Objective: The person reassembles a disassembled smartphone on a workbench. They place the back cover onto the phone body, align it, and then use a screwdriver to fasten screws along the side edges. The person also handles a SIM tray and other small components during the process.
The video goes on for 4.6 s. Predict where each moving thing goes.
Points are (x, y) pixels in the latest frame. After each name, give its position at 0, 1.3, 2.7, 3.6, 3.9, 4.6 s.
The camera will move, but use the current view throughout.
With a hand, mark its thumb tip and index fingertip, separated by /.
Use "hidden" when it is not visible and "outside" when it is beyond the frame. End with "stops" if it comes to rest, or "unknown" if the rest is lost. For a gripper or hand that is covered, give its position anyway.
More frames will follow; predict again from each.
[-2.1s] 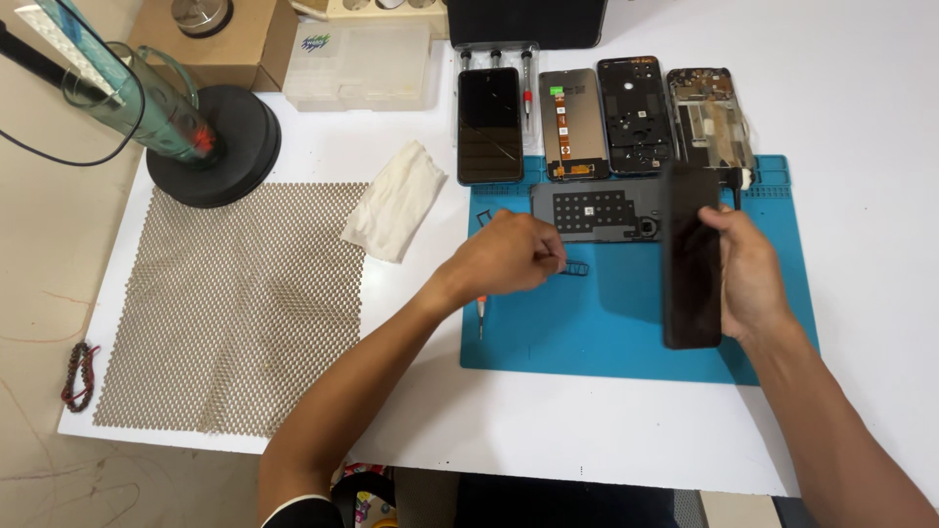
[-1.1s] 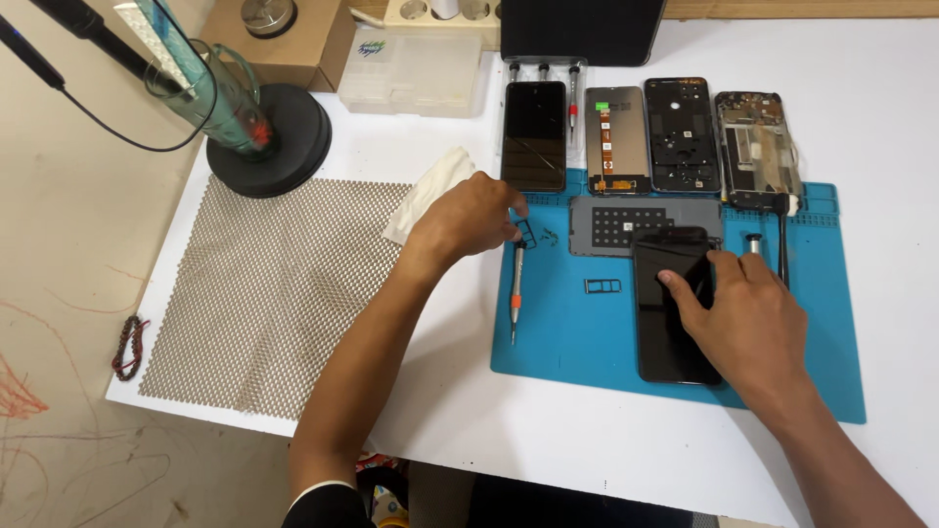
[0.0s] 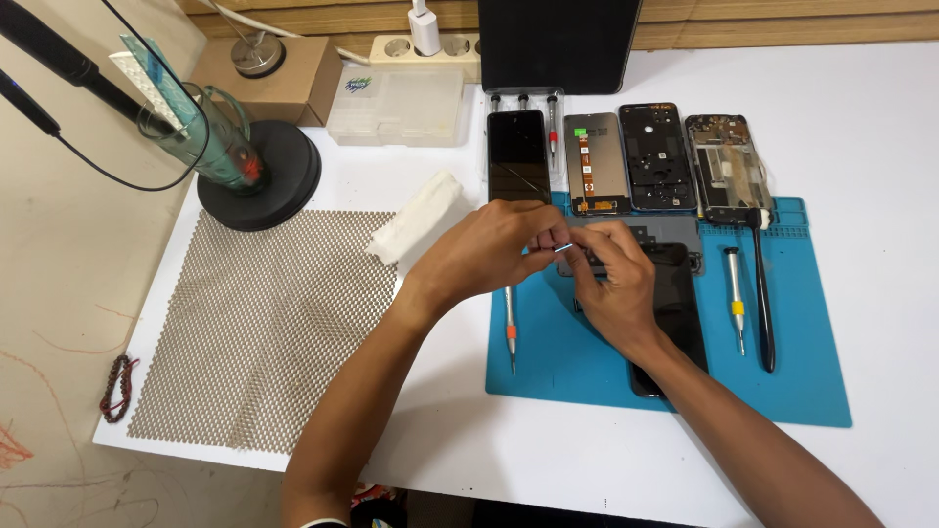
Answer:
blue-backed smartphone: (518, 155) (564, 189) (638, 286) (650, 279) (646, 276) (642, 291)
small SIM tray: (562, 248) (508, 202) (582, 230) (587, 232) (583, 231) hidden
left hand: (556, 256)/(557, 244) (501, 190)/(509, 179) (583, 247)/(577, 250) (589, 248)/(585, 257) (585, 246)/(586, 233) (586, 251)/(596, 246)
right hand: (566, 248)/(565, 234) (590, 253)/(581, 228) (642, 299)/(638, 281) (641, 298)/(660, 277) (637, 296)/(664, 277) (627, 313)/(655, 273)

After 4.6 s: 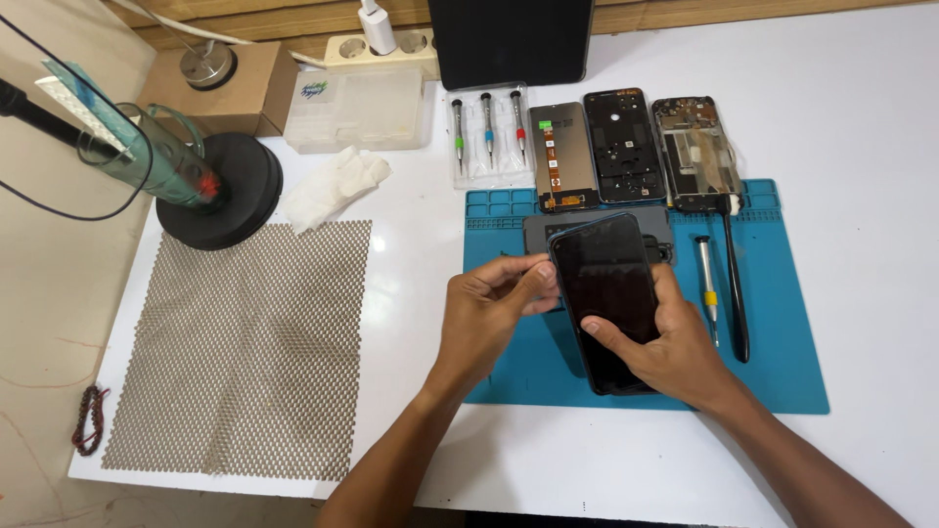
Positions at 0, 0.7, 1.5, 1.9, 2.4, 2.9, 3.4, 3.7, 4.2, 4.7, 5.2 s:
black phone with exposed battery: (651, 252) (651, 252) (651, 252) (651, 252) (651, 252) (651, 252) (651, 252) (651, 252) (651, 252) (627, 329) (633, 313)
blue-backed smartphone: (607, 302) (607, 313) (611, 332) (611, 332) (611, 332) (619, 332) (625, 345) (601, 316) (582, 245) (475, 173) (481, 169)
left hand: (543, 269)/(555, 262) (546, 286)/(552, 283) (558, 291)/(567, 241) (557, 288)/(565, 243) (552, 288)/(562, 246) (553, 291)/(571, 239) (581, 309)/(556, 233) (612, 324)/(586, 254) (583, 300)/(552, 233) (472, 198)/(463, 182) (476, 192)/(446, 184)
right hand: (593, 326)/(621, 281) (593, 335)/(606, 282) (609, 334)/(597, 276) (606, 334)/(596, 273) (605, 337)/(597, 269) (614, 335)/(600, 272) (624, 357)/(586, 291) (632, 313)/(599, 281) (631, 280)/(627, 237) (592, 305)/(591, 264) (636, 277)/(672, 225)

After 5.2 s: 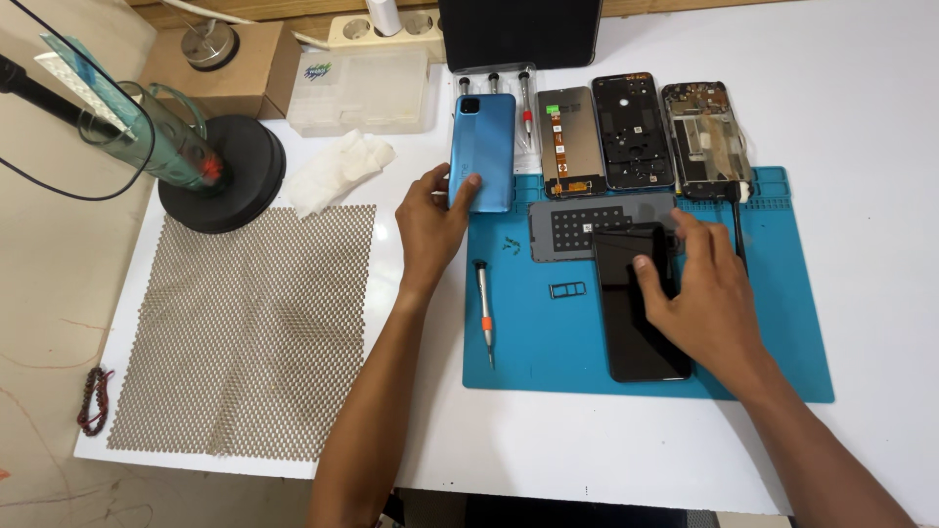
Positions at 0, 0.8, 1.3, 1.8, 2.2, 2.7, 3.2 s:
black phone with exposed battery: (640, 302) (660, 280) (664, 277) (646, 268) (642, 254) (651, 254) (653, 256)
left hand: (478, 176)/(447, 167) (614, 297)/(619, 264) (650, 335)/(649, 260) (646, 320)/(624, 251) (633, 307)/(614, 245) (603, 294)/(618, 256) (645, 328)/(625, 254)
right hand: (639, 265)/(677, 213) (631, 284)/(685, 201) (656, 272)/(676, 209) (678, 279)/(673, 229) (642, 274)/(649, 229) (725, 244)/(694, 185) (677, 260)/(685, 219)

